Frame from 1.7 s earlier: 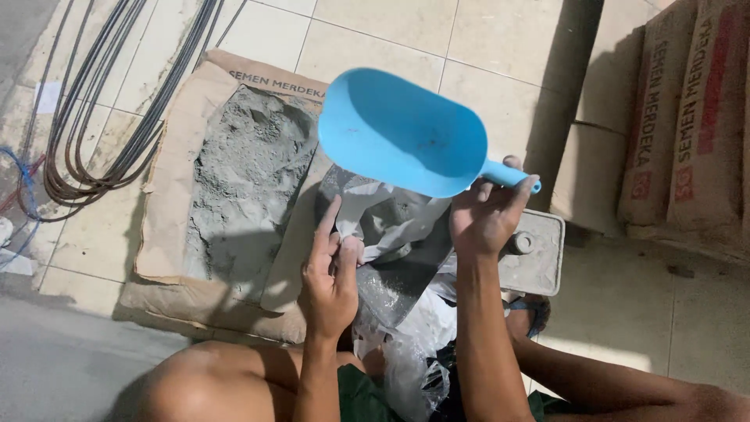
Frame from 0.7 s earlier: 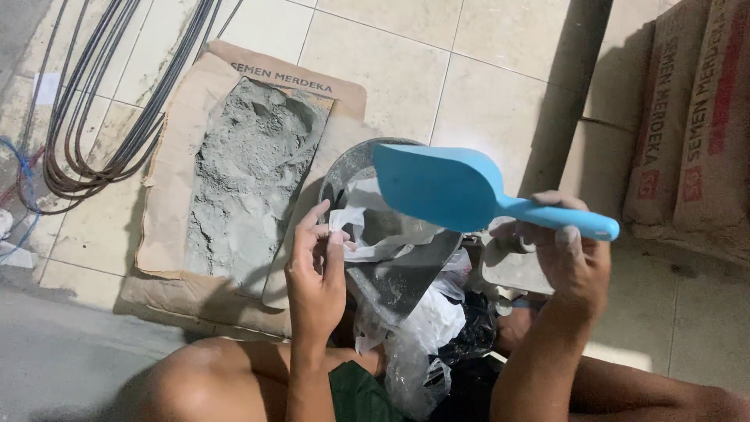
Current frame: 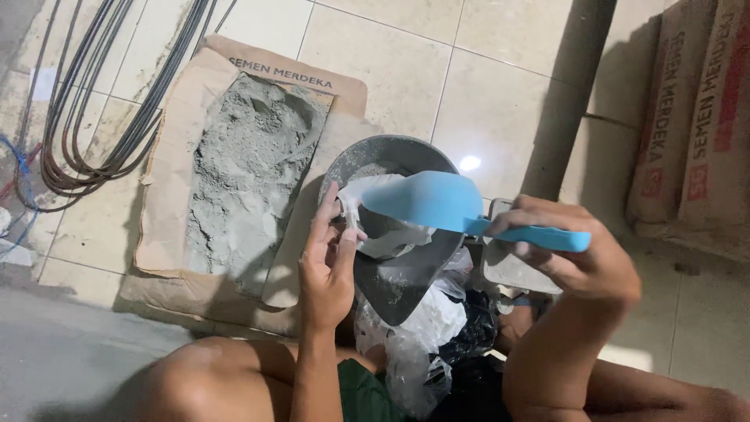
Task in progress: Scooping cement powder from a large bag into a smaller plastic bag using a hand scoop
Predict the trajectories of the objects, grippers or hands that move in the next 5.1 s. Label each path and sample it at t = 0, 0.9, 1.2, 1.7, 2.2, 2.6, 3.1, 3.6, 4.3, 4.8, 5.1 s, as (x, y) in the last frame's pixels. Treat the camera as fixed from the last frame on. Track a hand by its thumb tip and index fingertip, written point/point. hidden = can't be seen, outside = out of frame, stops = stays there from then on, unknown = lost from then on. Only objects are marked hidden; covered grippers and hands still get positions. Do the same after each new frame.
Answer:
blue plastic hand scoop: (439, 203) (444, 214) (463, 201) (436, 216) (403, 230) (403, 229) (446, 207) (479, 197) (415, 127) (332, 90) (315, 90)
small white plastic bag of cement: (384, 223) (364, 229) (377, 216) (375, 214) (392, 207) (396, 204) (381, 216) (379, 211) (394, 210) (387, 208) (380, 206)
left hand: (349, 229)/(334, 188) (324, 233)/(324, 204) (319, 235)/(311, 201) (319, 237)/(315, 206) (333, 239)/(328, 202) (328, 237)/(320, 197) (319, 233)/(315, 199) (429, 274)/(422, 234) (380, 233)/(372, 220) (373, 222)/(371, 228) (371, 218)/(370, 235)
right hand: (515, 252)/(489, 234) (564, 237)/(543, 227) (515, 233)/(506, 226) (504, 252)/(491, 239) (448, 279)/(420, 262) (448, 281)/(417, 261) (507, 255)/(485, 233) (612, 211)/(570, 203) (549, 169)/(511, 150) (450, 66)/(415, 56) (343, 22)/(335, 50)

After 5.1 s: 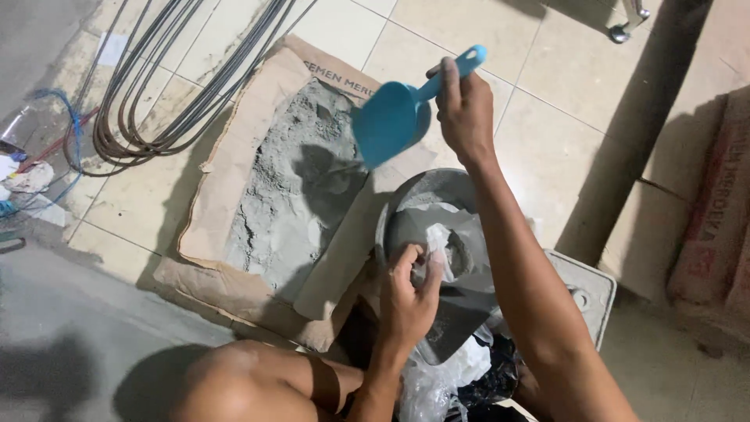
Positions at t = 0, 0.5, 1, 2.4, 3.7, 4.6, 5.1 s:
blue plastic hand scoop: (398, 117) (378, 120) (373, 133) (388, 108) (500, 146) (484, 173) (464, 186)
small white plastic bag of cement: (439, 243) (435, 241) (436, 244) (457, 251) (448, 253) (441, 250) (433, 258)
left hand: (435, 258)/(429, 273) (428, 253)/(423, 268) (427, 252)/(426, 260) (431, 265)/(438, 261) (422, 264)/(417, 258) (456, 224)/(424, 193) (422, 296)/(393, 243)
right hand: (448, 59)/(425, 81) (389, 67)/(388, 70) (394, 82)/(390, 107) (488, 161)/(463, 145) (580, 232)/(562, 209) (562, 260)/(547, 234) (554, 263)/(539, 237)

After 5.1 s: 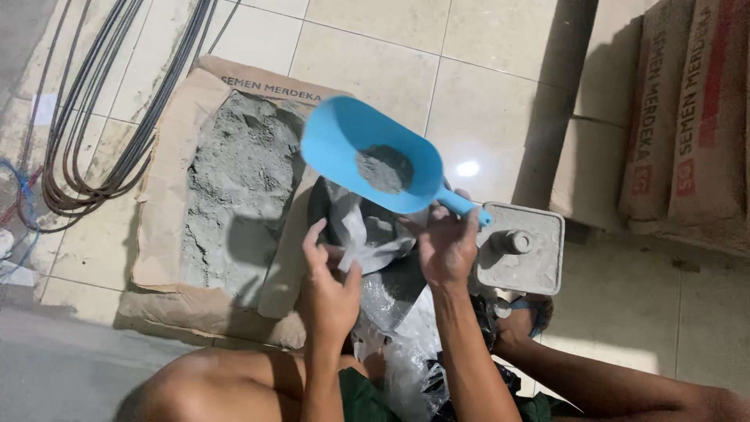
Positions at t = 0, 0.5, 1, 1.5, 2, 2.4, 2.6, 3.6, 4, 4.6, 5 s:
blue plastic hand scoop: (382, 158) (425, 187) (449, 209) (447, 216) (451, 220) (450, 219) (447, 221) (447, 220) (444, 195) (383, 157) (369, 132)
left hand: (356, 268)/(320, 225) (351, 236)/(348, 243) (363, 264)/(358, 247) (367, 269)/(356, 258) (366, 270)/(354, 252) (365, 270)/(354, 251) (364, 272)/(351, 251) (361, 271)/(349, 254) (339, 257)/(339, 230) (326, 249)/(326, 245) (373, 223)/(346, 225)
right hand: (480, 210)/(462, 190) (534, 227)/(511, 207) (574, 229)/(538, 210) (569, 234)/(535, 220) (570, 248)/(541, 229) (575, 252)/(537, 231) (567, 251)/(535, 233) (558, 263)/(532, 242) (570, 249)/(530, 235) (479, 207)/(458, 188) (471, 189)/(450, 168)

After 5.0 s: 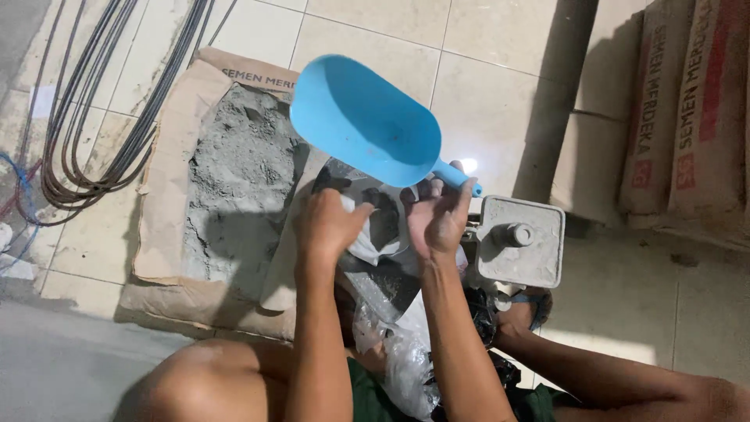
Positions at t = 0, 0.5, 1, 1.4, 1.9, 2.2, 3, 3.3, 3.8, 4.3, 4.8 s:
blue plastic hand scoop: (374, 124) (372, 135) (362, 130) (316, 103) (297, 106) (301, 115) (288, 119) (302, 119) (300, 108) (294, 124) (361, 140)
left hand: (378, 215)/(350, 218) (369, 205)/(343, 197) (342, 248)/(337, 245) (348, 244)/(351, 256) (343, 244)/(346, 253) (347, 244)/(346, 261) (347, 244)/(351, 241) (345, 247)/(348, 252) (355, 242)/(335, 236) (357, 246)/(347, 244) (326, 241)/(331, 239)
right hand: (475, 182)/(454, 161) (471, 184)/(447, 163) (469, 156)/(446, 142) (339, 73)/(336, 77) (291, 79)/(303, 84) (310, 84)/(316, 118) (299, 86)/(304, 120) (332, 82)/(325, 97) (383, 105)/(364, 107) (389, 143)/(365, 141) (454, 188)/(430, 172)

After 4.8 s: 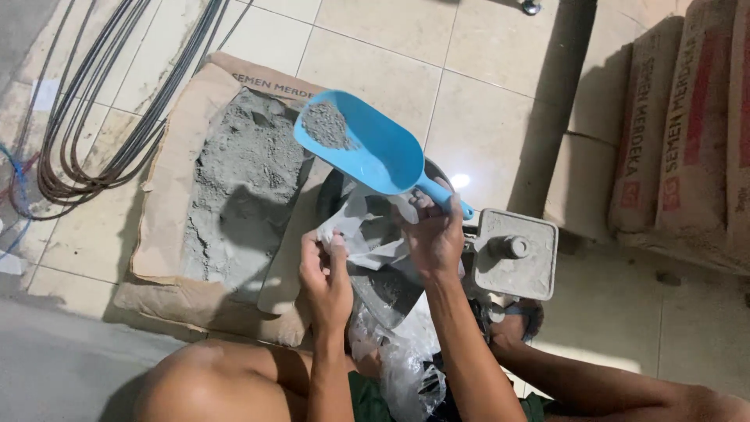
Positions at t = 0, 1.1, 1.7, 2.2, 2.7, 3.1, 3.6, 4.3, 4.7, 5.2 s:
blue plastic hand scoop: (368, 144) (404, 163) (397, 168) (404, 162) (404, 163) (412, 183) (451, 206) (450, 211) (447, 212) (439, 204)
left hand: (332, 240)/(336, 239) (357, 219)/(336, 201) (339, 250)/(308, 218) (362, 218)/(349, 216) (366, 211)/(353, 221) (322, 252)/(323, 252) (339, 257)/(344, 266) (352, 262)/(348, 274) (350, 256)/(347, 273) (373, 202)/(329, 190)
right hand: (457, 194)/(433, 178) (490, 217)/(471, 194) (485, 216)/(467, 195) (498, 218)/(479, 195) (500, 220)/(480, 198) (513, 221)/(487, 203) (558, 228)/(528, 217) (558, 231)/(525, 218) (557, 227)/(524, 216) (543, 226)/(510, 213)

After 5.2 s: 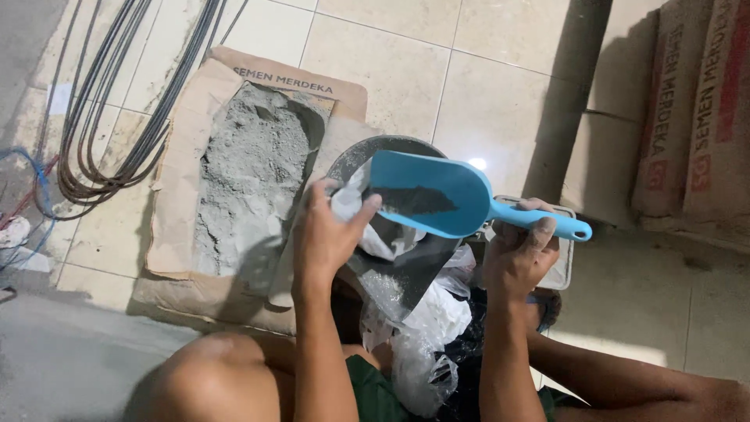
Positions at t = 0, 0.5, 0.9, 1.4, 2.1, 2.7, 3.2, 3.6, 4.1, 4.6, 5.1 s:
blue plastic hand scoop: (444, 196) (439, 175) (432, 163) (439, 167) (447, 165) (465, 171) (462, 159) (419, 131) (436, 116) (380, 114) (378, 92)
small white plastic bag of cement: (375, 218) (377, 220) (380, 215) (381, 210) (383, 208) (379, 208) (379, 206) (384, 209) (386, 214) (382, 212) (390, 204)
left hand: (376, 196)/(332, 183) (335, 199)/(344, 198) (331, 192)/(342, 188) (334, 190)/(347, 182) (336, 187)/(349, 180) (333, 189)/(346, 181) (337, 189)/(348, 181) (352, 225)/(347, 238) (324, 234)/(330, 237) (408, 258)/(393, 222) (411, 263)/(415, 261)
right hand: (554, 216)/(519, 202) (556, 174)/(522, 164) (546, 136)/(511, 135) (556, 140)/(516, 139) (569, 142)/(532, 139) (594, 160)/(558, 153) (578, 174)/(539, 160) (508, 201)/(489, 182) (516, 194)/(502, 170) (484, 175)/(465, 155) (483, 137)/(464, 117)

